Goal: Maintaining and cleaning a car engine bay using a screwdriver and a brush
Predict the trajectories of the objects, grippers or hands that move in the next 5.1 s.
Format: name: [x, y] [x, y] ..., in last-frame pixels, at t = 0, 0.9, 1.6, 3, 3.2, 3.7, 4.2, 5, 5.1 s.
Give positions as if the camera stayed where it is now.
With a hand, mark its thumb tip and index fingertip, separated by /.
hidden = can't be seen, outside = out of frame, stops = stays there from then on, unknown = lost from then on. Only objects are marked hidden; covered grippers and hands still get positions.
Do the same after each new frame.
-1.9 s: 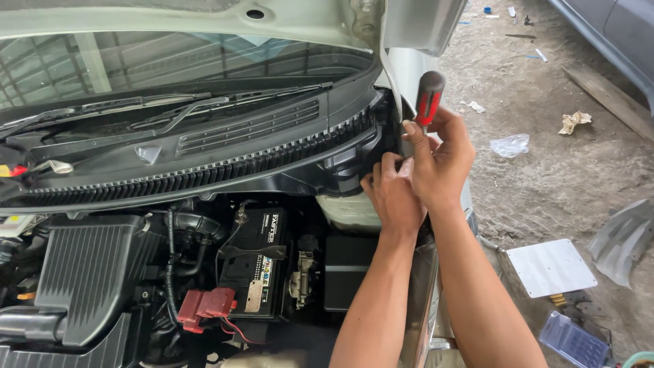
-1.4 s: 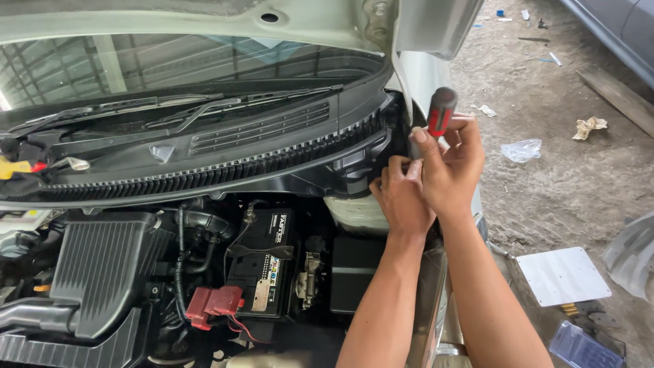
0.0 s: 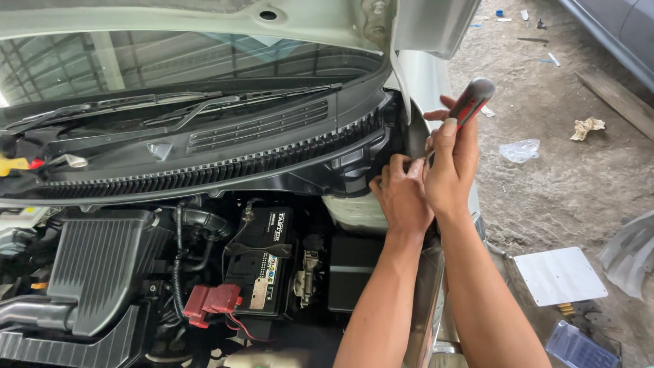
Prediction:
red-handled screwdriver: [457, 121] [400, 162] outside [182, 175] [183, 176] [179, 179] stops
left hand: [425, 168]/[423, 164] [343, 260]/[343, 240] outside [80, 183]/[80, 185] [66, 187]/[77, 195] [75, 278]/[68, 259] [67, 273]/[45, 246] stops
right hand: [456, 123]/[445, 100] [401, 153]/[385, 138] outside [173, 177]/[183, 164] [174, 187]/[186, 166] [114, 277]/[117, 271] [150, 224]/[158, 212] [163, 206]/[167, 200] [146, 213]/[150, 202]

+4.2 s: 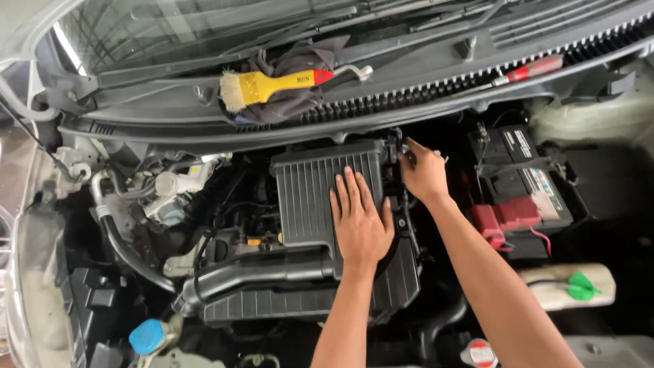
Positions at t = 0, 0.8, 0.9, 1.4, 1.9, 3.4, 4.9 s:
right hand: [401, 156]/[405, 143] [399, 139]/[397, 133] [398, 143]/[398, 131] [393, 152]/[394, 132] [394, 173]/[404, 166] [421, 254]/[425, 241] [414, 259]/[414, 249]

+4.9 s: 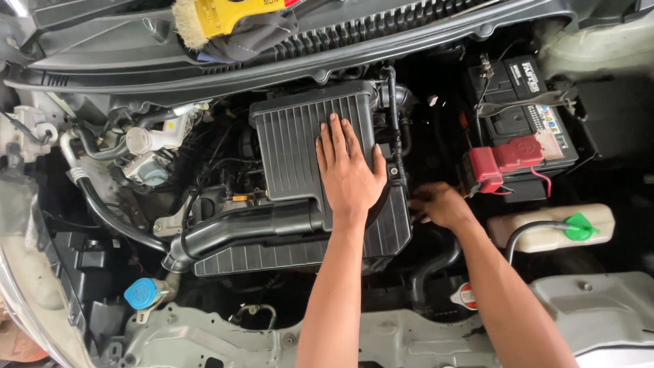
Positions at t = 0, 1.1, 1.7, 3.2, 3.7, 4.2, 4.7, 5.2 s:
left hand: [375, 146]/[345, 121] [376, 142]/[347, 115] [376, 143]/[347, 116] [378, 148]/[350, 124] [440, 309]/[423, 293] [431, 296]/[411, 287] [434, 296]/[409, 288] [442, 276]/[430, 262]
right hand: [406, 210]/[407, 200] [404, 125]/[409, 132] [408, 130]/[410, 134] [425, 210]/[420, 192] [424, 227]/[432, 215] [422, 223]/[429, 217] [421, 223]/[431, 215] [426, 237]/[447, 229]

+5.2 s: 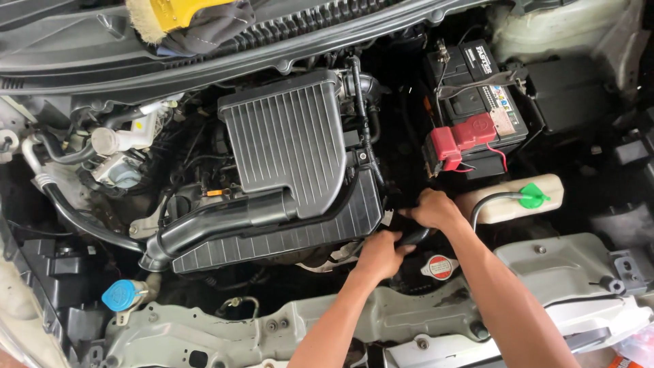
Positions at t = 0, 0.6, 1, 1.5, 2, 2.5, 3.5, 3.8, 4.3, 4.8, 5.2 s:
left hand: [414, 248]/[403, 237] [405, 249]/[413, 235] [445, 189]/[431, 188] [439, 177]/[434, 183] [444, 183]/[434, 181] [465, 181]/[452, 183] [493, 258]/[487, 261] [489, 255]/[481, 269] [510, 201]/[499, 190] [509, 235]/[483, 200] [512, 231]/[494, 227]
right hand: [399, 214]/[419, 206] [457, 203]/[451, 191] [498, 191]/[504, 193] [512, 181]/[516, 191] [515, 178]/[517, 188] [514, 176]/[520, 184] [541, 201]/[538, 194] [542, 200]/[539, 191] [540, 196]/[536, 189] [549, 191]/[545, 191] [499, 70]/[478, 61]

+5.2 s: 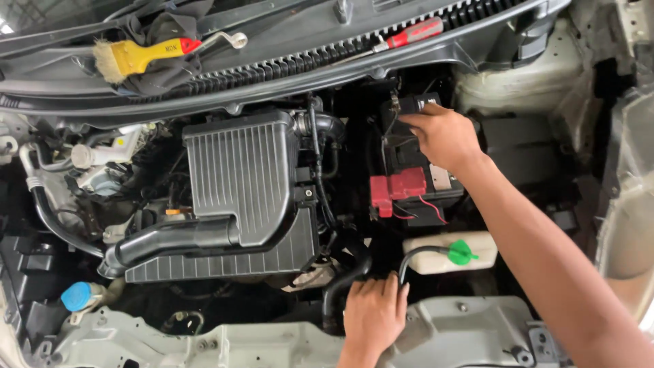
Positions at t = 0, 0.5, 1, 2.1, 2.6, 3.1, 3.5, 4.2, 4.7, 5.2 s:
left hand: [407, 286]/[395, 280] [396, 266]/[386, 250] [375, 166]/[376, 168] [395, 197]/[409, 177] [405, 213]/[421, 195] [438, 203]/[433, 203] [409, 211]/[405, 214] [420, 207]/[414, 208] [418, 217]/[419, 210] [481, 283]/[480, 262]
right hand: [419, 129]/[401, 118] [406, 118]/[388, 113] [400, 112]/[388, 114] [417, 206]/[424, 196] [456, 211]/[457, 202] [441, 226]/[446, 220] [445, 224]/[446, 217] [445, 223]/[448, 217] [447, 226]/[451, 220] [525, 214]/[526, 214]

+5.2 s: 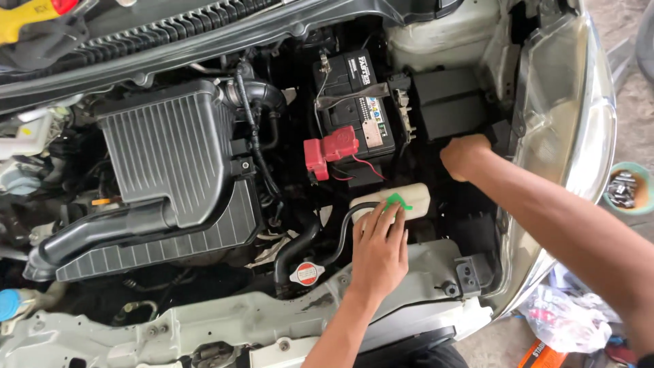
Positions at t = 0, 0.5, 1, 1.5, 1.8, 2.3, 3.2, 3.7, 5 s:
left hand: [406, 230]/[404, 210] [395, 231]/[402, 210] [366, 218]/[370, 201] [352, 224]/[363, 208] [280, 288]/[277, 267] [173, 315]/[176, 306] [158, 320]/[167, 318] outside outside
right hand: [456, 164]/[457, 164] [461, 168]/[459, 169] [396, 190]/[392, 176] [380, 216]/[378, 201] [305, 268]/[308, 246] [234, 284]/[239, 279] [241, 248]/[255, 245] [45, 332]/[54, 318] [1, 305]/[40, 295]

